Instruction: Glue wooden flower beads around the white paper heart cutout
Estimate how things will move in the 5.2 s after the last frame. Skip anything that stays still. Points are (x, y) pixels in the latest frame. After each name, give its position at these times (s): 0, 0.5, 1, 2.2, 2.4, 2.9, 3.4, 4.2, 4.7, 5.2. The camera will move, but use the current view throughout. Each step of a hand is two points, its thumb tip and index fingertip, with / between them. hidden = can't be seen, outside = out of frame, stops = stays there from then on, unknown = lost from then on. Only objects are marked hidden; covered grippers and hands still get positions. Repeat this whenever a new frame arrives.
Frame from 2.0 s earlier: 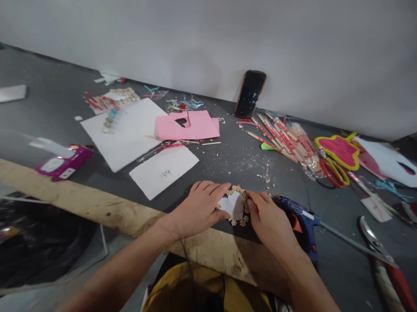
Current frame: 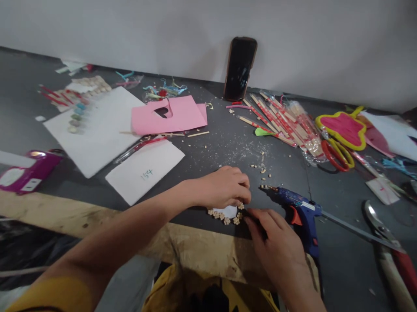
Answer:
left hand: (242, 203)/(244, 204) (241, 203)/(245, 204) (241, 203)/(244, 204) (188, 182)/(203, 167) (207, 193)/(227, 175) (215, 208)/(236, 195) (155, 217)/(165, 205) (149, 217)/(143, 236) (177, 190)/(190, 182) (241, 200)/(246, 199)
right hand: (250, 218)/(247, 214) (246, 218)/(241, 215) (246, 215)/(242, 214) (244, 220)/(251, 187) (216, 214)/(235, 159) (253, 211)/(245, 188) (362, 126)/(356, 139) (311, 114)/(323, 143) (283, 249)/(292, 280) (259, 229)/(267, 248)

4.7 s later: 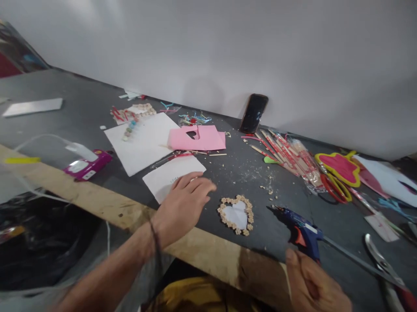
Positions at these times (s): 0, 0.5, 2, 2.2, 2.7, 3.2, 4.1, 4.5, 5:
left hand: (206, 193)/(215, 189) (250, 213)/(254, 214) (243, 215)/(254, 221) (241, 213)/(253, 221) (239, 202)/(256, 208) (238, 200)/(242, 198) (239, 198)/(242, 199) (227, 183)/(233, 187) (220, 197)/(225, 199)
right hand: (287, 253)/(295, 284) (267, 239)/(273, 255) (266, 237)/(262, 229) (276, 241)/(273, 234) (272, 236)/(268, 228) (250, 213)/(252, 205) (259, 210)/(252, 203) stops

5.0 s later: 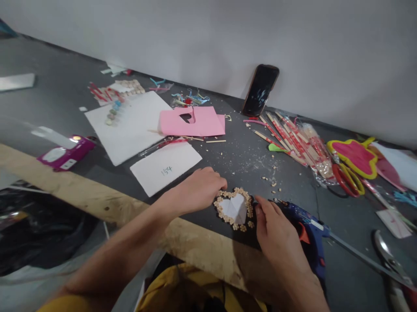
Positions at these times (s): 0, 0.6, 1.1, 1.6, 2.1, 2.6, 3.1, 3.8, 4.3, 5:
wooden flower bead: (243, 228) (243, 228) (243, 228) (250, 225) (252, 227) stops
left hand: (217, 189)/(223, 192) (218, 187)/(224, 191) (250, 214)/(255, 214) (252, 215)/(253, 216) (250, 212)/(251, 216) (249, 211)/(253, 216) (251, 209)/(253, 217) (246, 200)/(255, 204) (241, 195)/(250, 200) (240, 193)/(250, 198)
right hand: (260, 207)/(254, 197) (263, 210)/(255, 196) (293, 250)/(286, 234) (256, 231)/(253, 224) (257, 231)/(254, 226) (313, 254)/(311, 243) (308, 247)/(319, 239) (313, 244)/(327, 244) (250, 214)/(254, 214) (251, 210)/(252, 213)

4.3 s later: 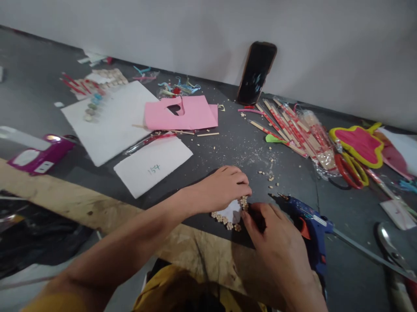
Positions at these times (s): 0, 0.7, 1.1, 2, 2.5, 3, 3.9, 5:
blue hot glue gun: (314, 222) (314, 222) (314, 222) (312, 222) (350, 244) (284, 266) hidden (276, 264)
left hand: (236, 192)/(246, 197) (235, 189)/(246, 195) (236, 190)/(245, 194) (243, 210)/(248, 212) (244, 209)/(246, 212) (245, 209)/(247, 211) (243, 207)/(247, 209) (243, 205)/(247, 209)
right hand: (246, 212)/(250, 211) (247, 208)/(248, 210) (249, 207)/(248, 209) (303, 240)/(317, 245) (322, 253)/(325, 250) (278, 272)/(286, 259) unknown

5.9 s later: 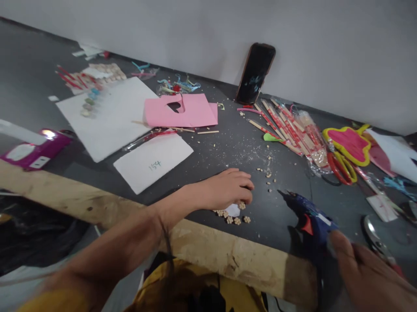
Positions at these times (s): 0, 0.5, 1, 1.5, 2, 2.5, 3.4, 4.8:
blue hot glue gun: (322, 231) (320, 222) stops
wooden flower bead: (247, 219) (245, 218) (242, 211) stops
left hand: (242, 198)/(245, 204) (243, 200)/(245, 204) (241, 198)/(245, 203) (241, 198)/(246, 203) (240, 198)/(244, 204) (241, 198)/(244, 204) (241, 199)/(245, 204) (220, 197)/(223, 177)

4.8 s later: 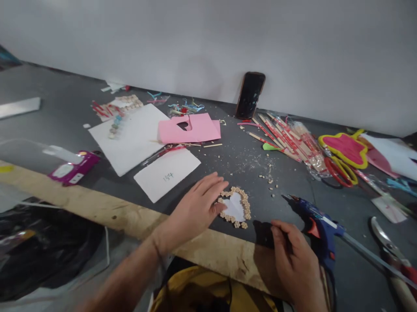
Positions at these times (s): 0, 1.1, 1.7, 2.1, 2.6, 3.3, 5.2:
left hand: (226, 202)/(228, 184) (229, 218)/(230, 203) (205, 201)/(190, 222) (206, 200)/(192, 220) (208, 201)/(193, 221) (208, 200)/(193, 221) (238, 221)/(252, 237)
right hand: (274, 232)/(270, 224) (260, 212)/(253, 196) (279, 215)/(302, 247) (276, 215)/(297, 241) (271, 214)/(292, 240) (271, 215)/(292, 239) (284, 265)/(285, 272)

